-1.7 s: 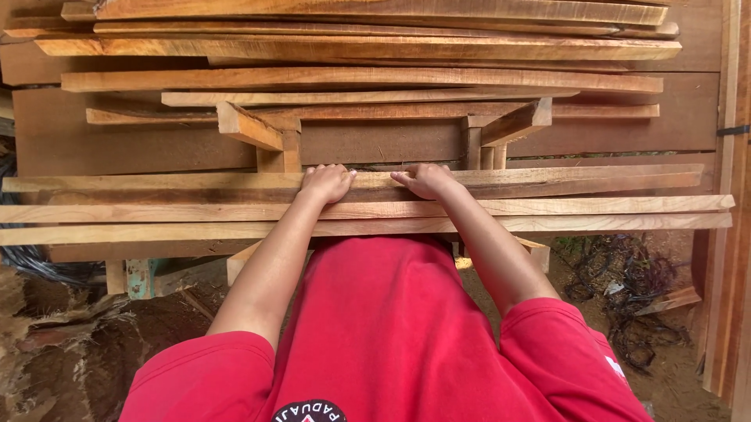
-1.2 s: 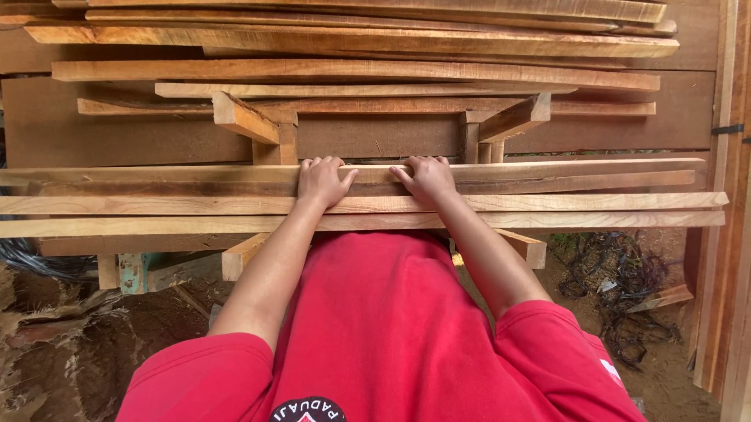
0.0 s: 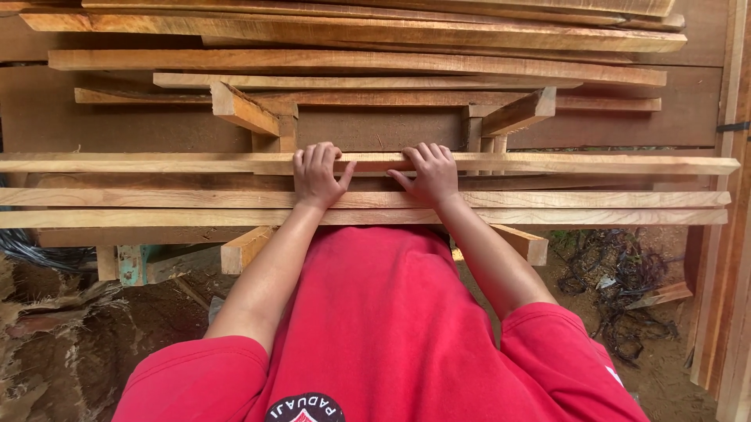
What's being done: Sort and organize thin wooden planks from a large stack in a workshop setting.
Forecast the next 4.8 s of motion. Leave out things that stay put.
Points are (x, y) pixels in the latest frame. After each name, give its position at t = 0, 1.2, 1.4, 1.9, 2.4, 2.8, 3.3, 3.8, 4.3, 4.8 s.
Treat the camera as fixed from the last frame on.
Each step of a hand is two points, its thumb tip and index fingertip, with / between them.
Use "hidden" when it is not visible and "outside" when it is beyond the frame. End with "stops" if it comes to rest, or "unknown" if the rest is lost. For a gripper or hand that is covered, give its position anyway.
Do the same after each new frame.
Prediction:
pale long wooden plank: (368, 162) (368, 177) (368, 178) (366, 178) (372, 176) (374, 175) (374, 164) (375, 160) (373, 147) (368, 133)
thin brown plank with dark bark edge: (368, 183) (368, 183) (368, 183) (368, 183) (368, 183) (368, 183) (368, 183) (368, 183) (368, 183) (372, 155)
left hand: (355, 161)/(339, 155) (356, 160)/(344, 178) (356, 162)/(347, 175) (356, 166)/(346, 173) (359, 158)/(346, 173) (356, 157)/(344, 167) (358, 156)/(347, 165) (370, 170)/(350, 162) (363, 172)/(350, 162) (357, 167)/(346, 153)
right hand: (390, 173)/(406, 154) (387, 186)/(396, 168) (387, 186)/(395, 170) (387, 187)/(395, 170) (388, 186)/(399, 169) (390, 186)/(400, 174) (384, 177)/(385, 159) (387, 161)/(386, 151) (392, 165)/(396, 162) (392, 168)/(395, 150)

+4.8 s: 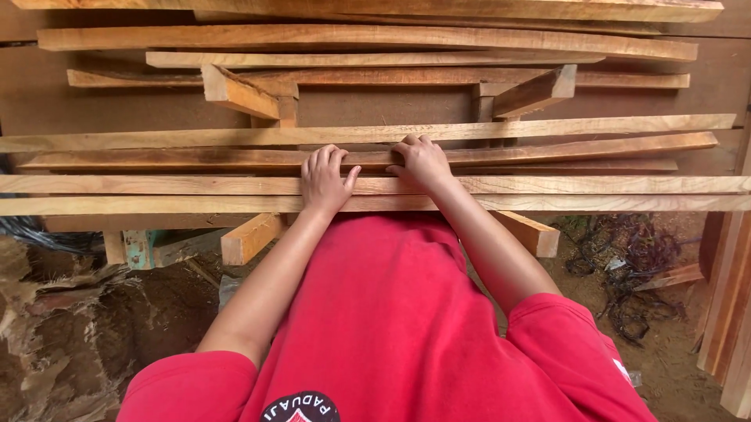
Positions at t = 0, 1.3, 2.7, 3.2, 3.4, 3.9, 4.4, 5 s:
pale long wooden plank: (368, 134) (368, 134) (370, 159) (373, 160) (372, 161) stops
thin brown plank with dark bark edge: (371, 158) (372, 132) (368, 119) stops
right hand: (392, 170)/(395, 150) (402, 138)/(408, 134) (391, 165)/(393, 153) (391, 167)/(397, 156) (390, 168)/(390, 153) (391, 165)/(391, 158) (382, 195)/(381, 172) (384, 197)/(385, 178)

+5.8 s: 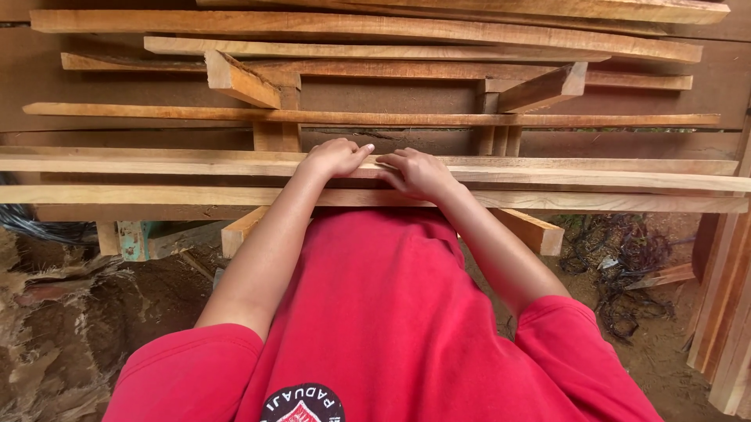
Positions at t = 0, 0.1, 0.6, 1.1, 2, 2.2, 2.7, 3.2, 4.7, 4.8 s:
thin brown plank with dark bark edge: (371, 117) (371, 117) (371, 117) (371, 117) (371, 117) (375, 121) (377, 141) (377, 158) stops
left hand: (369, 148)/(360, 161) (368, 146)/(359, 161) (368, 147)/(356, 161) (367, 150)/(355, 160) (369, 181)/(357, 156) (368, 183)/(356, 154) (369, 183)/(345, 127) (364, 181)/(347, 142) (365, 191)/(353, 156) (365, 189)/(353, 156)
right hand: (385, 176)/(384, 164) (386, 185)/(385, 165) (384, 183)/(384, 170) (380, 195)/(378, 177) (383, 136)/(390, 121) (383, 126)/(398, 116) (384, 145)/(404, 140) (391, 170)/(404, 155) (382, 168)/(385, 152) (383, 168)/(387, 151)

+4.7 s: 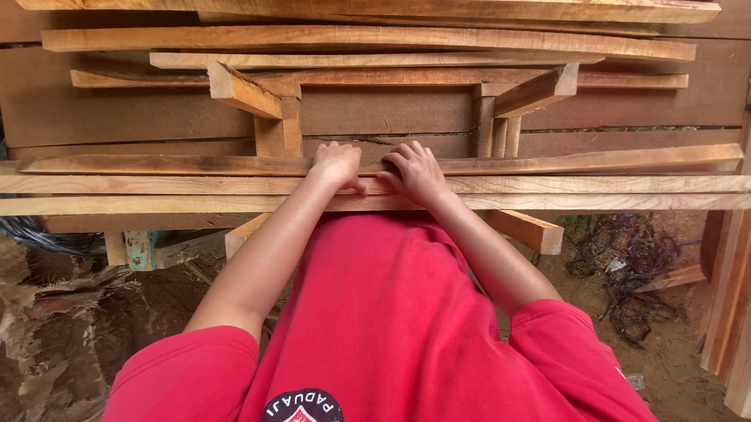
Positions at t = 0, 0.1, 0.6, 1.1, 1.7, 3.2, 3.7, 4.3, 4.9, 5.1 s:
thin brown plank with dark bark edge: (378, 166) (378, 166) (380, 166) (378, 165) (377, 162) (369, 168) (370, 165) (368, 161) (413, 168) (411, 166)
left hand: (366, 197)/(353, 162) (366, 195)/(354, 163) (368, 193)/(355, 162) (367, 190)/(358, 158) (371, 191)/(366, 153) (374, 194)/(372, 169) (373, 192)/(359, 153) (367, 186)/(354, 146) (425, 171)/(407, 150) (442, 163)/(417, 153)
right hand: (382, 174)/(385, 158) (383, 173)/(387, 157) (384, 172)/(388, 158) (378, 183)/(384, 158) (385, 166)/(390, 155) (383, 192)/(383, 158) (377, 188)/(394, 159) (373, 179)/(396, 158) (581, 151)/(581, 117) (578, 148)/(596, 120)

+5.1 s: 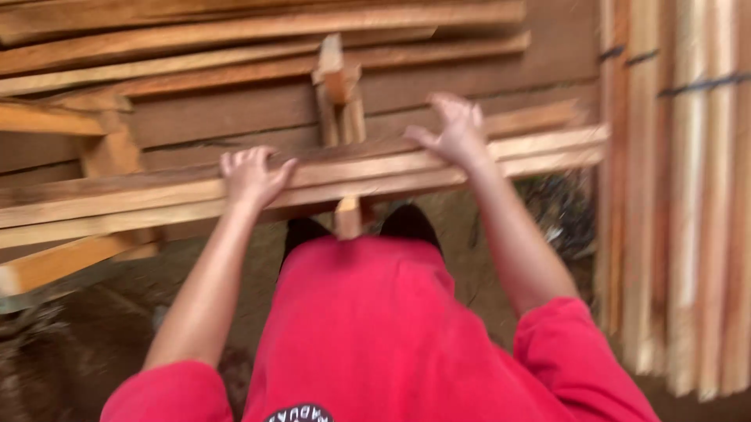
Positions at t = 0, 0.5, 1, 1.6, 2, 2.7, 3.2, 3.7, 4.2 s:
thin brown plank with dark bark edge: (221, 173) (236, 177) (221, 163) (191, 178) (195, 183) stops
pale wavy-grained wooden plank: (221, 190) (221, 190) (221, 190) (221, 190) (221, 190) (283, 194) (283, 190) (305, 189) (305, 189)
pale long wooden plank: (221, 207) (221, 207) (221, 207) (221, 207) (221, 207) (271, 214) (260, 212) stops
left hand: (292, 163)/(272, 154) (390, 149)/(368, 138) (379, 171)/(337, 164) (397, 167)/(352, 156) (407, 162)/(367, 155) (404, 162)/(384, 153) (403, 158)/(384, 153) stops
right hand: (407, 132)/(428, 100) (414, 193)/(410, 136) (432, 148)/(429, 132) (447, 167)/(451, 133) (536, 123)/(542, 116) (597, 144)/(597, 140) (569, 151)/(566, 146) (568, 157)/(561, 160) (554, 187)/(545, 175)

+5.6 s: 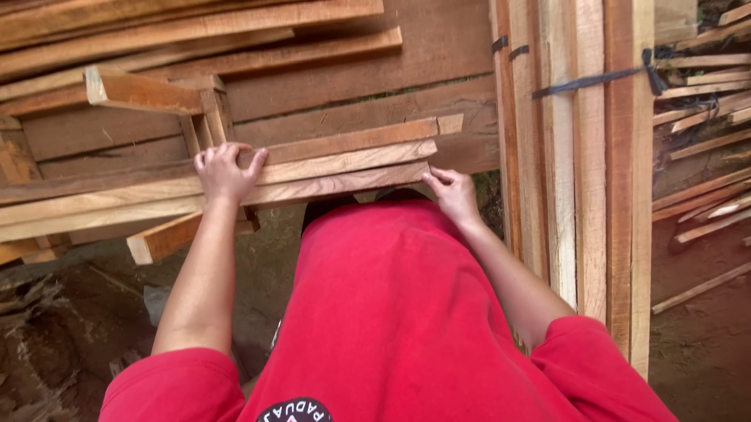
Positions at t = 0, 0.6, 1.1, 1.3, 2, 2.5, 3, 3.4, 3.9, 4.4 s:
pale long wooden plank: (96, 220) (79, 225) (77, 225) (77, 225) (88, 223) (88, 221) (88, 221) (81, 225) (95, 221) (94, 221)
right hand: (420, 178)/(428, 169) (398, 189)/(394, 177) (407, 183)/(413, 166) (413, 178)/(415, 170) (420, 179)/(424, 164) (418, 187)/(427, 165) (394, 188)/(402, 173) (395, 179)/(401, 168) (421, 170)/(425, 156) (397, 158)/(401, 160)

